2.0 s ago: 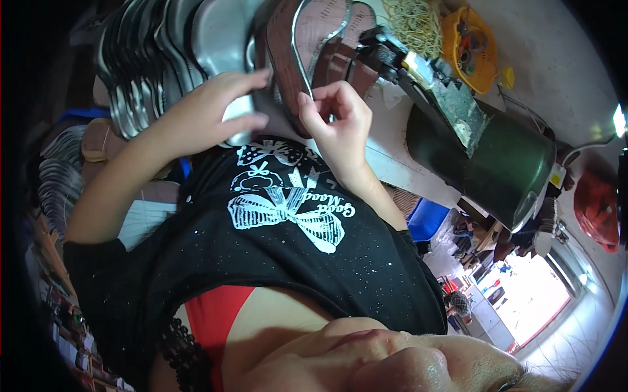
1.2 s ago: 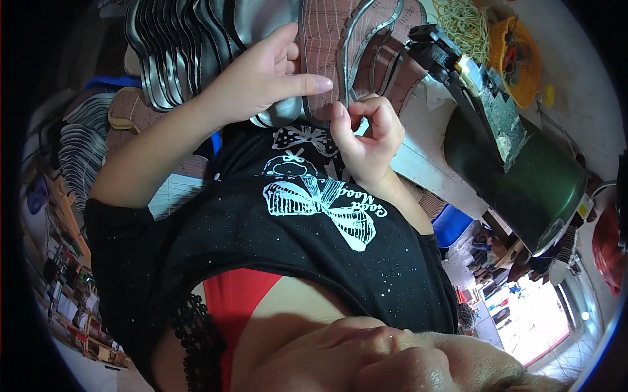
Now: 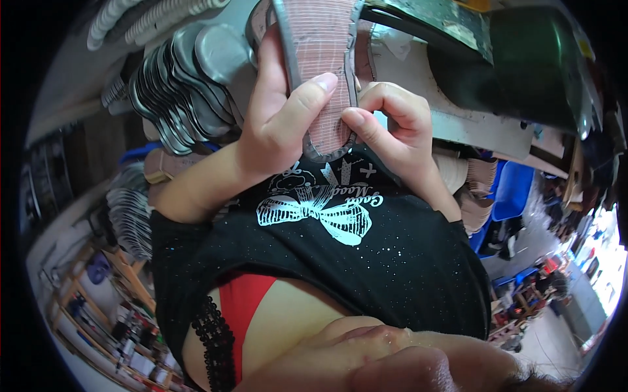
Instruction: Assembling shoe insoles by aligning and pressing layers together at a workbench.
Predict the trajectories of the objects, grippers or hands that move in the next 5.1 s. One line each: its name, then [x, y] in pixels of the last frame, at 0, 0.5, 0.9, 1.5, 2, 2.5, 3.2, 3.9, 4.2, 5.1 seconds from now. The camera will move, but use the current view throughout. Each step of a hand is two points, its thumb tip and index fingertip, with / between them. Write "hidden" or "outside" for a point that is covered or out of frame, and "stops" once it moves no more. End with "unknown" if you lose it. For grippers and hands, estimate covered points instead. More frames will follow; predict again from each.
pink and silver insole: [322, 61] [350, 79] [352, 79] [382, 63] [369, 57] [313, 57] [326, 48] [346, 29] [366, 24] [288, 0]
pink and silver insole: [232, 67] [232, 67] [232, 67] [232, 67] [232, 67] [232, 67] [232, 67] [232, 67] [232, 67] [246, 79]
left hand: [329, 81]/[320, 25] [369, 104]/[377, 62] [378, 110]/[381, 70] [373, 123]/[386, 94] [368, 116]/[371, 80] [352, 114]/[367, 79] [330, 116]/[317, 38] outside outside [216, 46]/[204, 43]
right hand: [345, 119]/[359, 123] [397, 120]/[408, 136] [410, 106]/[410, 99] [397, 115]/[404, 116] [395, 109]/[402, 112] [415, 133]/[421, 133] [376, 86]/[377, 73] [355, 81]/[346, 96] [386, 56]/[368, 74] [275, 125]/[293, 118]

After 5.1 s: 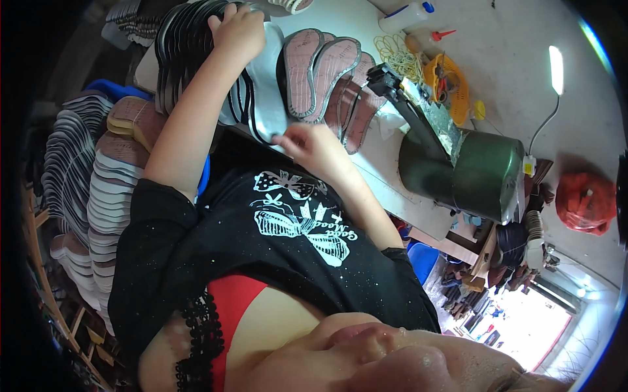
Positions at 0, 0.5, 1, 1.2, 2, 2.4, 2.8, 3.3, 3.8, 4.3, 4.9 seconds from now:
pink and silver insole: [265, 88] [287, 99] [378, 125] [387, 133] [385, 114] [393, 95] [395, 103] [405, 82] [387, 71] [366, 85] [388, 123]
left hand: [262, 41]/[255, 31] [348, 41]/[321, 39] [407, 75]/[412, 76] [419, 88]/[424, 88] [414, 102]/[403, 67] [403, 65]/[394, 57] [405, 69]/[391, 63] [422, 51]/[414, 32] [407, 80]/[396, 63] [391, 86]/[368, 68] [405, 84]/[375, 83]
right hand: [279, 144]/[291, 146] [282, 118]/[295, 92] [413, 124]/[388, 93] [410, 120]/[392, 93] [401, 122]/[390, 118] [403, 108]/[392, 115] [402, 133]/[390, 129] [397, 121]/[376, 116] [411, 103]/[382, 95] [407, 96]/[385, 96] [385, 144]/[369, 138]

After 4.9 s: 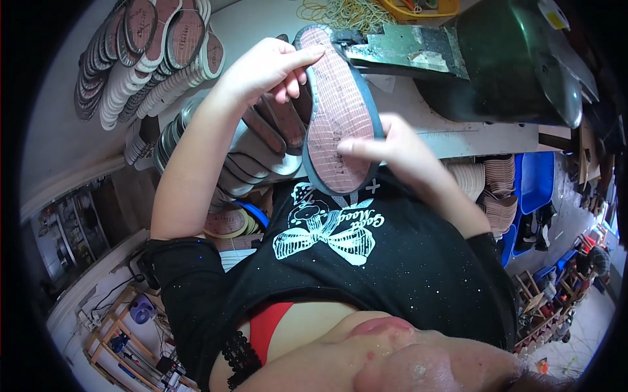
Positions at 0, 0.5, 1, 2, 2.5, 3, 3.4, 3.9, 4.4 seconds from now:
pink and silver insole: [337, 110] [316, 76] [314, 64] [272, 79] [324, 105] [318, 84] [320, 69] [271, 90] hidden
pink and silver insole: [245, 165] [245, 165] [245, 165] [245, 165] [245, 165] [245, 165] [245, 165] [234, 140] [269, 116]
left hand: [323, 50]/[301, 79] [325, 55]/[315, 40] [310, 33]/outside [298, 57]/[279, 64] [319, 72]/[294, 102] [316, 58]/[294, 76] [299, 32]/[275, 55] [209, 130]/[196, 129] [228, 77]/[240, 68]
right hand: [343, 138]/[336, 135] [325, 88]/[316, 89] [312, 96]/[300, 99] [330, 62]/[316, 72] [321, 112]/[320, 113] [339, 115]/[330, 121] [323, 94]/[320, 112] [277, 162]/[281, 133] [268, 147]/[266, 133]

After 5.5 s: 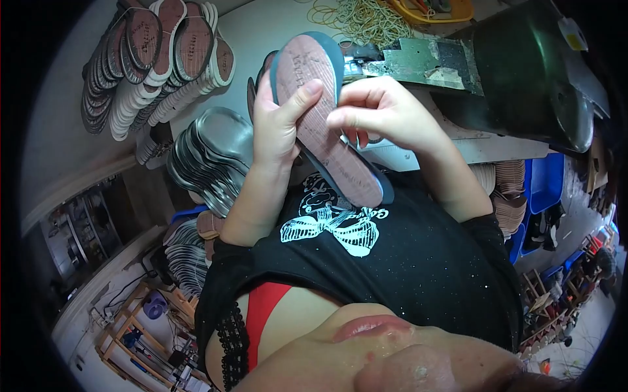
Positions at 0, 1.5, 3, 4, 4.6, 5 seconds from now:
pink and silver insole: [320, 120] [333, 72] [292, 109] [349, 122] [326, 87] [324, 77]
left hand: [315, 82]/[299, 58] [312, 13]/[316, 19] [329, 77]/[301, 83] [338, 63]/[316, 101] [330, 80]/[322, 59] [318, 52]/[285, 37]
right hand: [334, 113]/[342, 126] [356, 115]/[341, 135] [355, 76]/[335, 98] [360, 174]/[352, 167] [340, 101]/[327, 102] [330, 116]/[321, 123]

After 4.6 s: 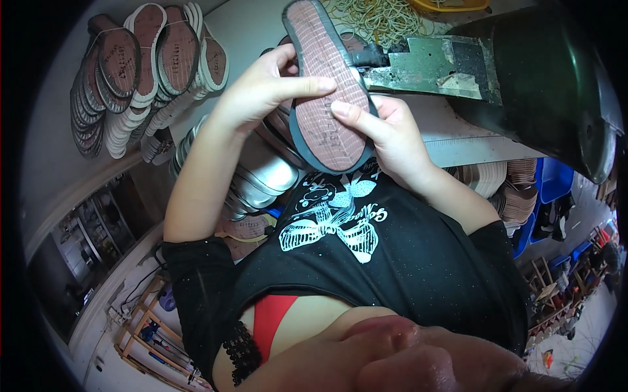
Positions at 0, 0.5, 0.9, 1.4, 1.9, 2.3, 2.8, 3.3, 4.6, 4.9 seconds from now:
pink and silver insole: [325, 90] [321, 77] [307, 72] [298, 86] [296, 120] [320, 142] [347, 131] [348, 110] [261, 153] [261, 153]
pink and silver insole: [263, 165] [263, 165] [263, 165] [263, 165] [263, 165] [263, 165] [263, 165] [263, 165] [250, 157] [245, 221]
left hand: [328, 85]/[320, 57] [314, 50]/[277, 33] [318, 67]/[320, 47] [308, 73]/[304, 64] [312, 93]/[305, 92] [326, 87]/[310, 100] [331, 69]/[307, 99] [309, 64]/[289, 80] [221, 141]/[199, 140] [200, 187]/[180, 172]
right hand: [340, 111]/[326, 110] [331, 127]/[321, 133] [339, 93]/[322, 107] [344, 88]/[326, 105] [349, 84]/[333, 100] [344, 91]/[332, 98] [348, 127]/[341, 135] [388, 130]/[372, 135] [360, 172]/[361, 169] [346, 195]/[342, 172]

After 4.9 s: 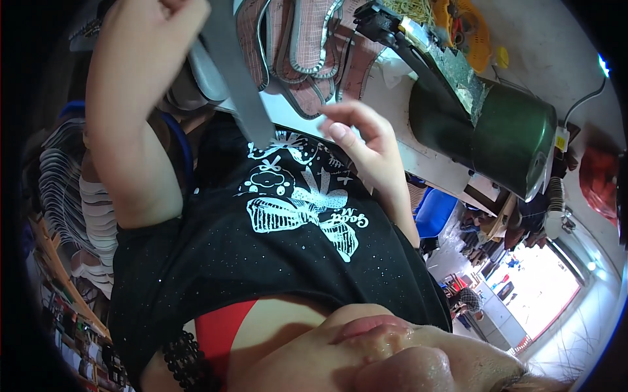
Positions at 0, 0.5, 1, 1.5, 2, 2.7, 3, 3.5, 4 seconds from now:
pink and silver insole: [232, 64] [387, 81] [381, 121] [376, 96] [381, 112] [361, 63] [378, 48] [399, 43] [403, 20]
left hand: outside [375, 56]/outside [408, 58]/[413, 60] [411, 74]/[410, 56] [417, 68]/[421, 57] [400, 40]/[374, 6] [393, 2]/outside [407, 1]/outside outside
right hand: [326, 127]/[323, 106] [380, 114]/[382, 75] [410, 99]/[374, 61] [412, 116]/[394, 97] [414, 130]/[383, 65] [380, 67]/[371, 74] [392, 66]/[379, 74] [399, 97]/[380, 93] [407, 53]/[375, 42]

